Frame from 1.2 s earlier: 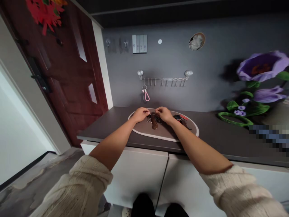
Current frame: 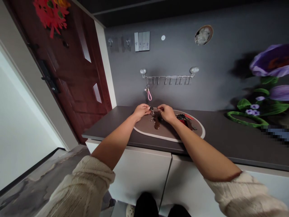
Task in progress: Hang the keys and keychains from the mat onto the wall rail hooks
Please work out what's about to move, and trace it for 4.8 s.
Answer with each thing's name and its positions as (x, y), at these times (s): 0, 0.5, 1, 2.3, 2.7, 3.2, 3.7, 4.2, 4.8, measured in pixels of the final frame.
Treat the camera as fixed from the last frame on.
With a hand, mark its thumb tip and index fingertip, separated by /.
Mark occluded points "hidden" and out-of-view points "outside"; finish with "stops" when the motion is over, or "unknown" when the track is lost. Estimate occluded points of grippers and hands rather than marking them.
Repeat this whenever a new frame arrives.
small black-headed key: (152, 109) (154, 109) (154, 108) (153, 85) (152, 85) (152, 88) stops
left hand: (150, 108)/(149, 108) (152, 107)/(151, 107) (153, 106)/(153, 106) (150, 106)/(151, 107) (150, 106)/(151, 107) (150, 107)/(151, 107) (153, 111)/(153, 111) (157, 113)/(157, 112) (154, 116)/(156, 114)
right hand: (159, 110)/(157, 109) (156, 108)/(154, 107) (157, 106)/(155, 106) (155, 82)/(152, 82) (155, 82)/(153, 82) (155, 84)/(154, 84) (158, 93)/(156, 93) (163, 112)/(162, 112) (163, 114)/(162, 115)

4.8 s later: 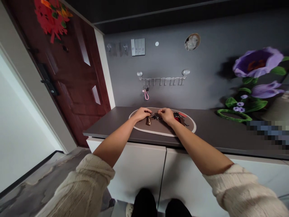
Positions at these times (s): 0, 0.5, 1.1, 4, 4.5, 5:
keys with brown pendant: (149, 120) (144, 120) (144, 118) hidden (148, 95) (148, 95)
left hand: (150, 115)/(153, 113) (151, 114)/(151, 114) (151, 108)/(150, 108) (150, 108)/(150, 110) (154, 115)/(154, 114) (155, 119)/(155, 117)

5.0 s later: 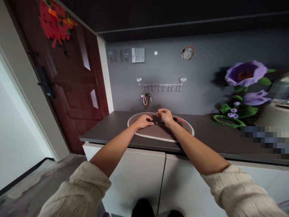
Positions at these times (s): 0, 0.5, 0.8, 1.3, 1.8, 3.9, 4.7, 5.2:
black and silver keys: (155, 122) (153, 121) (150, 117) (150, 115) (151, 116) (153, 94) stops
left hand: (153, 124)/(154, 122) (152, 120)/(151, 120) (151, 116)/(150, 116) (150, 113)/(148, 113) (150, 113)/(148, 112) (151, 116)/(151, 118) (151, 118)/(151, 120) (156, 122)/(158, 121)
right hand: (158, 111)/(158, 110) (158, 113)/(157, 113) (157, 113)/(155, 113) (152, 113)/(151, 113) (152, 113)/(152, 113) (155, 90)/(153, 91) (160, 99)/(158, 99) (163, 117)/(161, 116)

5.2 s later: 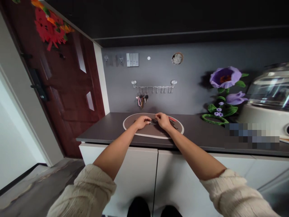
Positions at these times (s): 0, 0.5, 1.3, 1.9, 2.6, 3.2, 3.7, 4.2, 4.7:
small silver keys: (152, 122) (151, 122) (150, 117) (152, 116) (154, 104) (153, 95) (153, 97) stops
left hand: (149, 122)/(152, 120) (149, 121)/(150, 121) (150, 115)/(149, 115) (152, 115)/(151, 115) (149, 117)/(150, 119) (150, 118)/(150, 119) (150, 118)/(150, 119) (150, 119)/(150, 120) (151, 120)/(152, 119)
right hand: (156, 116)/(154, 116) (155, 119)/(153, 118) (152, 117)/(150, 117) (153, 115)/(152, 116) (156, 102)/(156, 103) (155, 93)/(154, 93) (155, 95)/(154, 95) (157, 98)/(156, 97) (161, 108)/(160, 108)

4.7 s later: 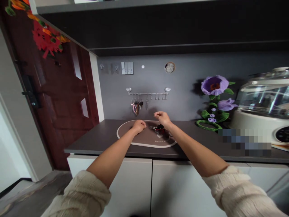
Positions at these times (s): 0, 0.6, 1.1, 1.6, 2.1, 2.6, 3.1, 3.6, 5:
silver key bunch: (155, 128) (155, 128) (153, 127) (153, 126) (150, 124) (152, 123) (153, 124) (154, 122) (151, 104)
left hand: (146, 127)/(147, 127) (152, 127)/(152, 127) (151, 127)/(151, 128) (150, 123)/(150, 124) (147, 120)/(150, 121) (150, 119)/(150, 119) (151, 119)/(151, 120) (149, 122)/(150, 123) (151, 123)/(151, 126)
right hand: (155, 115)/(154, 114) (158, 120)/(156, 120) (157, 122)/(155, 122) (157, 122)/(155, 122) (157, 122)/(155, 121) (154, 120)/(153, 120) (154, 120)/(153, 121) (156, 117)/(156, 119) (153, 102)/(153, 102)

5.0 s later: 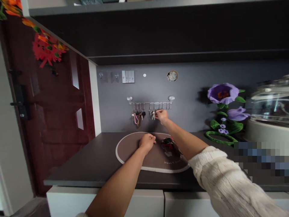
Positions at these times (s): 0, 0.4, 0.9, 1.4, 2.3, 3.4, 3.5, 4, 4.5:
keys with red loop: (167, 145) (167, 145) (167, 145) (167, 145) (165, 145) (161, 139) (161, 139) (161, 135) (162, 133)
left hand: (155, 137)/(155, 140) (156, 137)/(156, 140) (157, 138)/(158, 140) (162, 144)/(163, 144) (161, 140)/(162, 141) (159, 130)/(157, 131) (159, 130)/(158, 131) (158, 131)/(157, 131) (163, 134)/(161, 134)
right hand: (156, 112)/(156, 112) (157, 113)/(156, 113) (160, 116)/(159, 116) (166, 130)/(165, 130) (167, 135)/(166, 136) (161, 140)/(159, 138) (161, 140)/(160, 138) (165, 133)/(164, 133) (163, 126)/(162, 126)

